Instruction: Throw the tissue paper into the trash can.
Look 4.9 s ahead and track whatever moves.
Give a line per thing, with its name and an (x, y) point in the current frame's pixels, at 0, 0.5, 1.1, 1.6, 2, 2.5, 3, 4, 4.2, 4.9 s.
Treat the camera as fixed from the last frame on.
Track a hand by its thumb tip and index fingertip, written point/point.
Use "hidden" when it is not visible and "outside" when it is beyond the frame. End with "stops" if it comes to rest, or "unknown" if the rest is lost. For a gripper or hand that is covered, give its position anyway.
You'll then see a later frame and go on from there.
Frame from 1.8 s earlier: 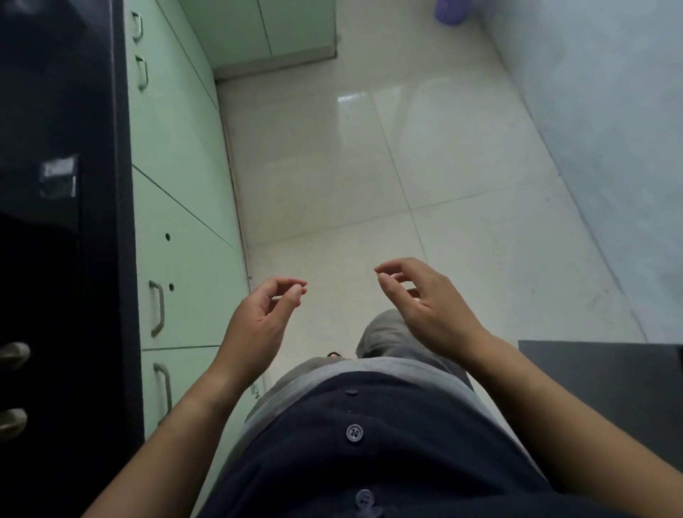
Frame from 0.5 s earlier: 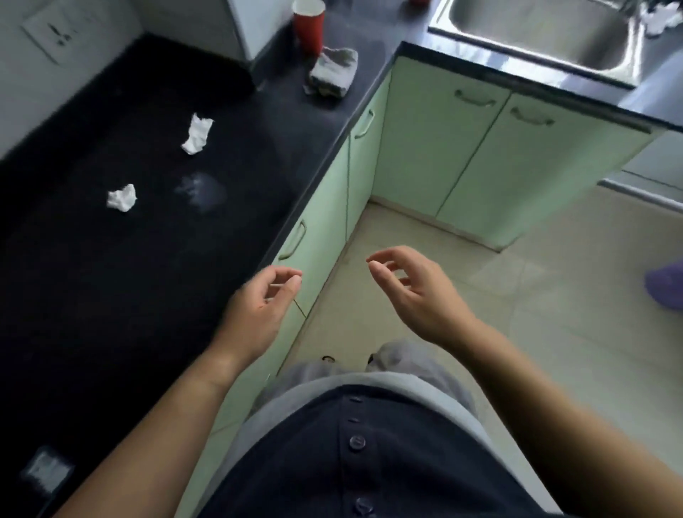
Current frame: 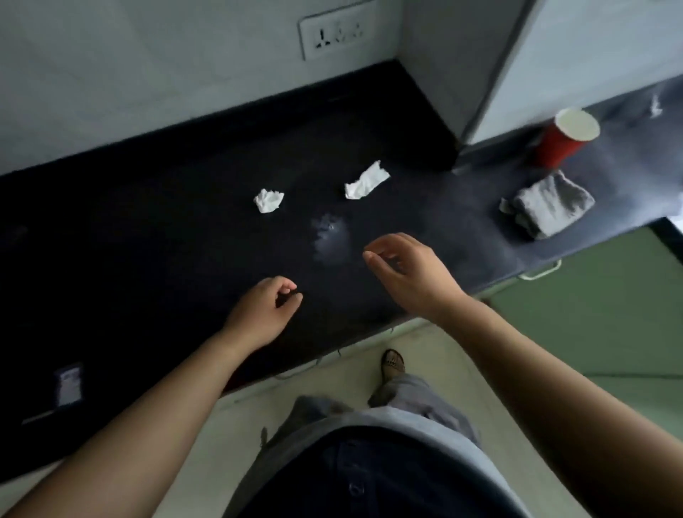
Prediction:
elongated crumpled white tissue: (367, 181) (356, 186) (295, 182) (262, 209) (248, 222) (262, 207) (462, 365) outside outside hidden
crumpled white tissue ball: (269, 200) (269, 200) (269, 200) (253, 201) (243, 223) (256, 205) (459, 360) outside outside hidden
left hand: (299, 295)/(296, 290) (269, 257)/(249, 239) (250, 245)/(233, 228) (206, 241)/(191, 218) (205, 244)/(195, 229) (205, 248)/(196, 225) (389, 339)/(390, 310) outside outside unknown
right hand: (365, 253)/(365, 254) (346, 191)/(341, 177) (294, 176)/(296, 172) (253, 199)/(252, 189) (243, 226)/(238, 218) (255, 201)/(254, 199) (453, 349)/(450, 346) outside outside unknown

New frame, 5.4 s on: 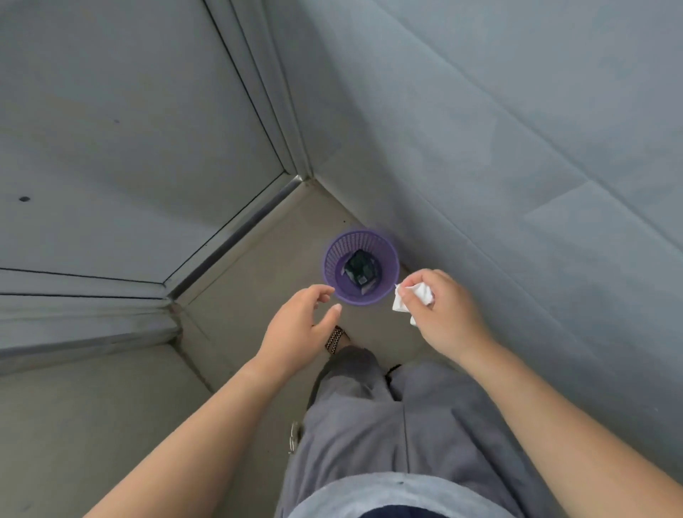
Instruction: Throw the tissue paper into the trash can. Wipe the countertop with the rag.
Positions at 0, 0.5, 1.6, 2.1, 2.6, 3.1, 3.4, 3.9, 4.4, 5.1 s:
elongated crumpled white tissue: (416, 296) (360, 245) (341, 273) (341, 273) hidden hidden hidden hidden hidden hidden
crumpled white tissue ball: (406, 299) (357, 248) (341, 273) (341, 273) hidden hidden hidden hidden hidden hidden
left hand: (337, 302)/(332, 288) (324, 271)/(317, 262) (308, 257)/(306, 259) (278, 332)/(286, 316) outside outside outside outside outside outside
right hand: (403, 287)/(401, 290) (355, 240)/(354, 239) (347, 241)/(348, 239) (334, 301)/(321, 292) outside outside outside outside unknown

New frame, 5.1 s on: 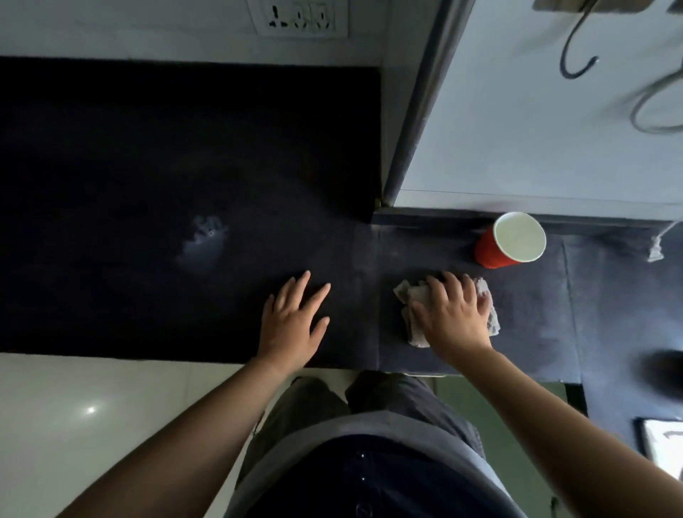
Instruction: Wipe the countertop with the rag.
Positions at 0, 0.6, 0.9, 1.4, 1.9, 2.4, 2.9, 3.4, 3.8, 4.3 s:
grey rag: (446, 310) (444, 309) (439, 309) (336, 280) (268, 260) (251, 225) (226, 212) (211, 211) (181, 250) (163, 248)
left hand: (325, 319)/(325, 286) (327, 317)/(327, 285) (329, 315)/(327, 284) (281, 287)/(276, 268) (126, 255)/(131, 236) (129, 246)/(141, 222) (128, 248)/(141, 225) (126, 246)/(136, 217) (86, 272)/(100, 247) (79, 273)/(83, 247)
right hand: (414, 301)/(432, 280) (413, 316)/(429, 289) (405, 313)/(423, 296) (317, 270)/(327, 248) (242, 263)/(265, 241) (243, 216)/(267, 201) (224, 196)/(245, 190) (207, 197)/(227, 188) (172, 253)/(192, 234) (155, 247)/(177, 231)

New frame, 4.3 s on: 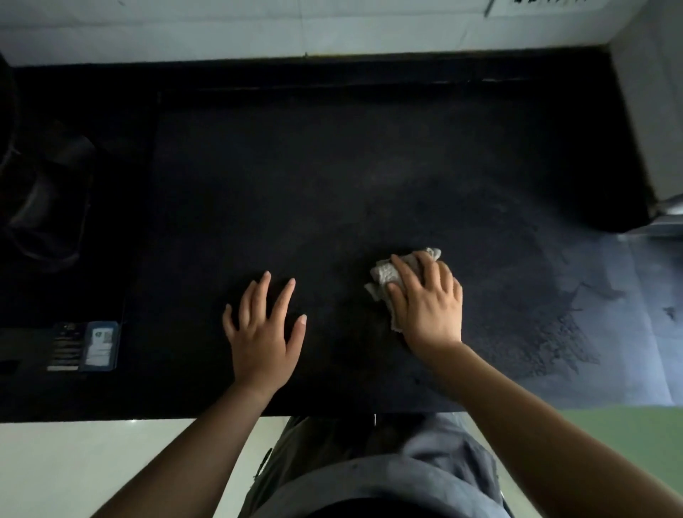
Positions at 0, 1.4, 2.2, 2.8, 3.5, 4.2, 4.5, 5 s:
grey rag: (403, 283) (448, 276) (457, 308) (397, 227) (309, 249) (388, 350) (423, 347) (482, 391)
left hand: (301, 317)/(290, 285) (302, 317)/(288, 283) (339, 370)/(306, 341) (297, 334)/(268, 302) (250, 311)/(240, 281) (288, 368)/(288, 332) (286, 371)/(286, 333) (324, 385)/(323, 342)
right hand: (392, 281)/(397, 258) (435, 273)/(442, 252) (444, 318)/(438, 288) (382, 225)/(387, 205) (289, 254)/(300, 233) (369, 350)/(384, 328) (407, 340)/(423, 320) (472, 382)/(482, 362)

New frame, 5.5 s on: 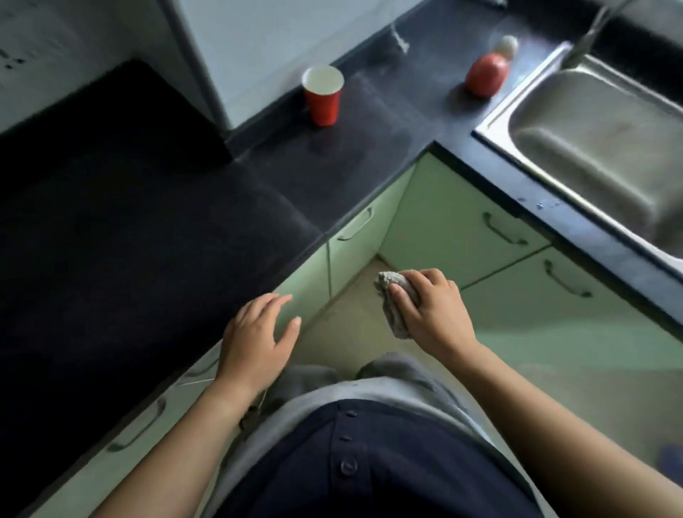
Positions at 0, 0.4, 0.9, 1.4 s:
grey rag: (398, 300) (422, 230) (332, 144) (313, 155)
left hand: (295, 320)/(288, 302) (353, 233)/(342, 229) (297, 181)/(280, 168) (296, 190)/(268, 173)
right hand: (393, 286)/(395, 279) (423, 212)/(417, 214) (319, 133)/(319, 132) (308, 160)/(300, 148)

